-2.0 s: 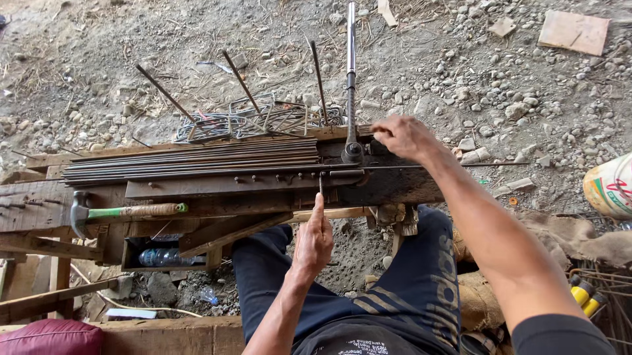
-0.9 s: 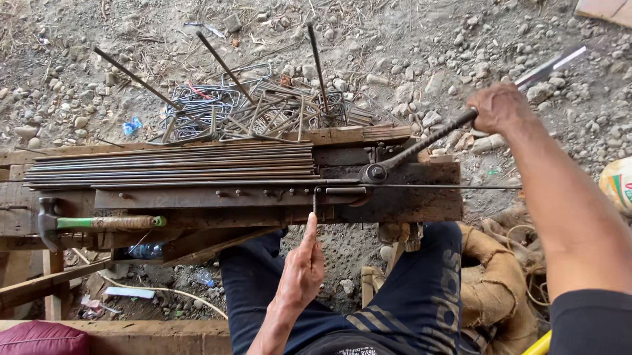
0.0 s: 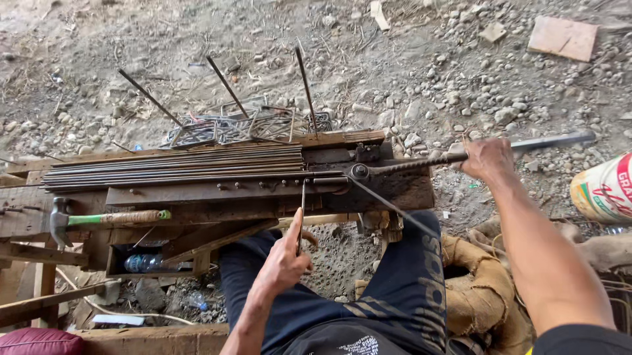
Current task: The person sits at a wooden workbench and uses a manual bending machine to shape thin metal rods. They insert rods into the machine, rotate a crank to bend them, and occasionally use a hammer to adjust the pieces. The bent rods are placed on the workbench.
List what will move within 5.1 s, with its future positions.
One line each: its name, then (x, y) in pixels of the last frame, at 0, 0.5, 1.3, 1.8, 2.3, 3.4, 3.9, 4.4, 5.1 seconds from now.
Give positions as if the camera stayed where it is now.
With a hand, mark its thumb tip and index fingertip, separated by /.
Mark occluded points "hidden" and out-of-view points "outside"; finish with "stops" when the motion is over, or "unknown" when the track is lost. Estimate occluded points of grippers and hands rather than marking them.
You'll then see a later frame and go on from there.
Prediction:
thin metal rod: (346, 178) (344, 190) (342, 188) (344, 189) (340, 190) (308, 180) (306, 182) (303, 172) (321, 179)
long bending lever with chrome handle: (469, 154) (484, 213) (483, 213) (485, 236) (487, 208) (334, 87) stops
left hand: (303, 259)/(303, 206) (304, 264)/(298, 211) (312, 261)/(308, 234) (305, 262)/(307, 230) (308, 251)/(304, 218) (282, 127)/(286, 143) (271, 134)/(288, 142) (268, 147)/(292, 146) (255, 212)/(269, 203)
right hand: (457, 150)/(469, 160) (467, 224)/(474, 228) (466, 223)/(476, 227) (462, 247)/(478, 254) (460, 221)/(475, 207) (326, 123)/(339, 139) (310, 108)/(328, 127) (329, 99)/(334, 117) (451, 156)/(420, 162)

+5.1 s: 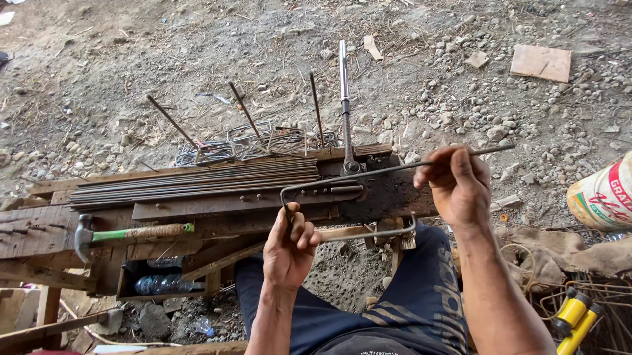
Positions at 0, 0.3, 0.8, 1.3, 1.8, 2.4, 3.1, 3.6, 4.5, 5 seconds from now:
thin metal rod: (346, 179) (350, 188) (350, 190) (339, 196) (327, 186) (331, 188) (319, 180) (329, 187) (339, 182) (330, 181)
left hand: (282, 214)/(296, 205) (282, 218)/(297, 213) (277, 230)/(286, 207) (290, 235)/(283, 216) (281, 218)/(277, 197) (285, 220)/(280, 196) (274, 214)/(272, 200) (294, 205)/(292, 193) (312, 147)/(321, 142) (300, 146)/(306, 145)
right hand: (463, 152)/(435, 159) (472, 165)/(447, 172) (456, 183)/(435, 186) (430, 187)/(411, 189) (394, 174)/(381, 179) (387, 150)/(386, 160) (413, 167)/(385, 169) (351, 135)/(355, 152) (350, 93)/(354, 117) (326, 69)/(329, 86)

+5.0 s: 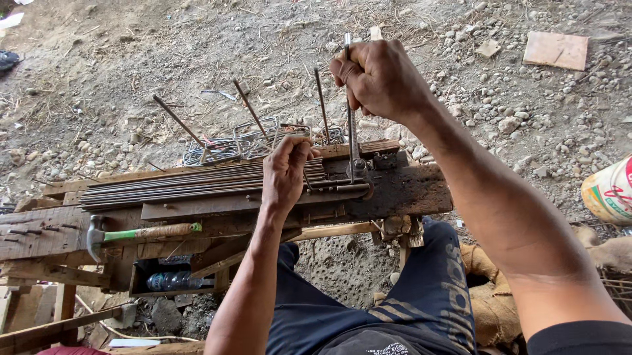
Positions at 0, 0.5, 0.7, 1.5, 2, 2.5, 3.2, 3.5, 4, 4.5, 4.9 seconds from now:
thin metal rod: (339, 180) (339, 183) (339, 184) (326, 166) (342, 186) (333, 182) (336, 185) (334, 185) (334, 187) (332, 193) (331, 194)
long bending lever with chrome handle: (351, 99) (351, 99) (351, 99) (351, 99) (351, 99) (351, 99) (351, 99) (351, 99) (351, 99) (377, 105) (449, 126)
left hand: (307, 145)/(313, 144) (296, 148)/(307, 139) (297, 151)/(306, 142) (283, 191)/(298, 174) (278, 226)/(284, 209) (283, 224)/(276, 203) (288, 214)/(286, 195) (289, 212)/(288, 194) (290, 212)/(287, 194) (287, 217)/(282, 199) (285, 218)/(280, 201)
right hand: (334, 67)/(337, 83) (333, 90)/(337, 103) (334, 94)/(338, 104) (403, 129)/(385, 148) (474, 141)/(447, 152) (436, 164)/(422, 169) (419, 172)/(406, 175) (431, 175)/(422, 190) (368, 133)/(352, 124) (376, 133)/(368, 133) (447, 130)/(446, 121)

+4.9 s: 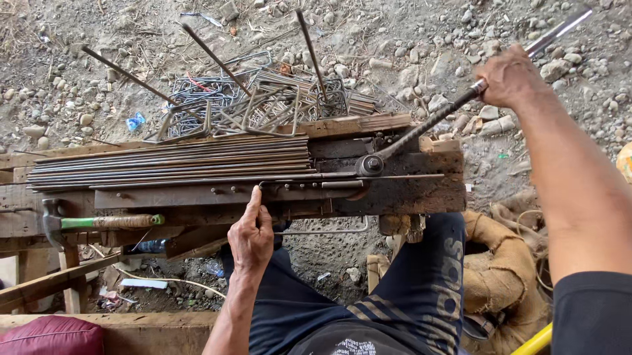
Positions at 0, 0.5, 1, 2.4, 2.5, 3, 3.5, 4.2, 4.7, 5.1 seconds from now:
thin metal rod: (318, 180) (315, 196) (317, 208) (314, 209) (315, 207) (312, 203) (312, 204) (312, 205) stops
long bending lever with chrome handle: (481, 87) (486, 94) (522, 152) (522, 251) (523, 244) (523, 225) (523, 242) (522, 234) (523, 222) (525, 217)
left hand: (262, 210)/(256, 189) (323, 222)/(319, 205) (356, 237)/(358, 228) (355, 238)/(356, 230) (359, 239)/(360, 225) (361, 237)/(360, 223) (359, 234)/(359, 229) (362, 236)/(354, 236) (341, 241)/(347, 223) (366, 250)/(361, 231)
right hand: (476, 92)/(477, 78) (494, 104)/(486, 84) (510, 151)/(531, 167) (502, 254)/(521, 261) (501, 250)/(523, 255) (504, 232)/(526, 231) (502, 244)/(524, 255) (507, 241)/(529, 250) (506, 230)/(531, 234) (512, 225)/(531, 229)

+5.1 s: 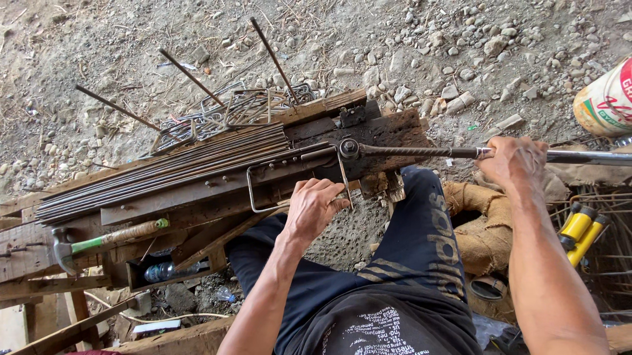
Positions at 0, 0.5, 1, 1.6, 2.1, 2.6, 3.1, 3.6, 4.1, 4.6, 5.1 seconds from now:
thin metal rod: (297, 179) (297, 180) (300, 180) (296, 178) (247, 136) (315, 199) (321, 201) (323, 199) (325, 201) (324, 200) (323, 196)
long bending lever with chrome handle: (486, 154) (487, 152) (484, 148) (484, 144) (483, 142) (482, 139) (478, 126) (443, 80) (409, 57) (421, 64) (454, 87)
left hand: (351, 205)/(344, 191) (318, 207)/(311, 182) (269, 208)/(266, 171) (252, 197)/(268, 176) (226, 159)/(252, 148) (350, 245)/(338, 210) (362, 243)/(340, 201) (366, 240)/(346, 203) (365, 240)/(349, 205) (364, 239)/(348, 202) (359, 237)/(345, 198)
right hand: (479, 165)/(494, 164) (486, 164)/(495, 162) (487, 155)/(493, 157) (489, 153)/(492, 152) (488, 151)/(490, 151) (484, 150)/(493, 148) (473, 126)/(486, 133) (471, 54)/(477, 57) (431, 45)/(440, 43) (438, 54)/(445, 57) (459, 79)/(453, 68)

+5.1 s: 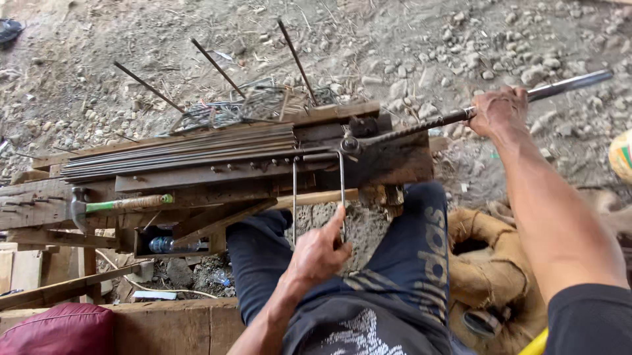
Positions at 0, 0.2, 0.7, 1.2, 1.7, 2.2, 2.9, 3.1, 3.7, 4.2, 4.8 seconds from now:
thin metal rod: (319, 199) (320, 205) (318, 208) (318, 203) (318, 204) (298, 167) (292, 237) (275, 280) (253, 201) (170, 127) (181, 122)
long bending lever with chrome handle: (471, 113) (487, 152) (481, 216) (474, 235) (465, 252) (489, 214) (486, 207) stops
left hand: (346, 245)/(341, 204) (345, 246)/(341, 203) (347, 246)/(342, 203) (345, 242)/(340, 203) (353, 242)/(341, 201) (301, 170)/(314, 162) (223, 240)/(228, 232) (218, 266)/(222, 257) (216, 255)/(222, 231) (245, 260)/(246, 246) (243, 264)/(249, 252)
right hand: (477, 106)/(473, 94) (476, 155)/(498, 163) (471, 224)/(492, 233) (475, 239)/(484, 252) (455, 255)/(477, 268) (479, 222)/(497, 228) (351, 201)/(332, 203) (320, 263)/(316, 255) (302, 201)/(300, 199) (191, 128)/(195, 130) (195, 126)/(196, 130)

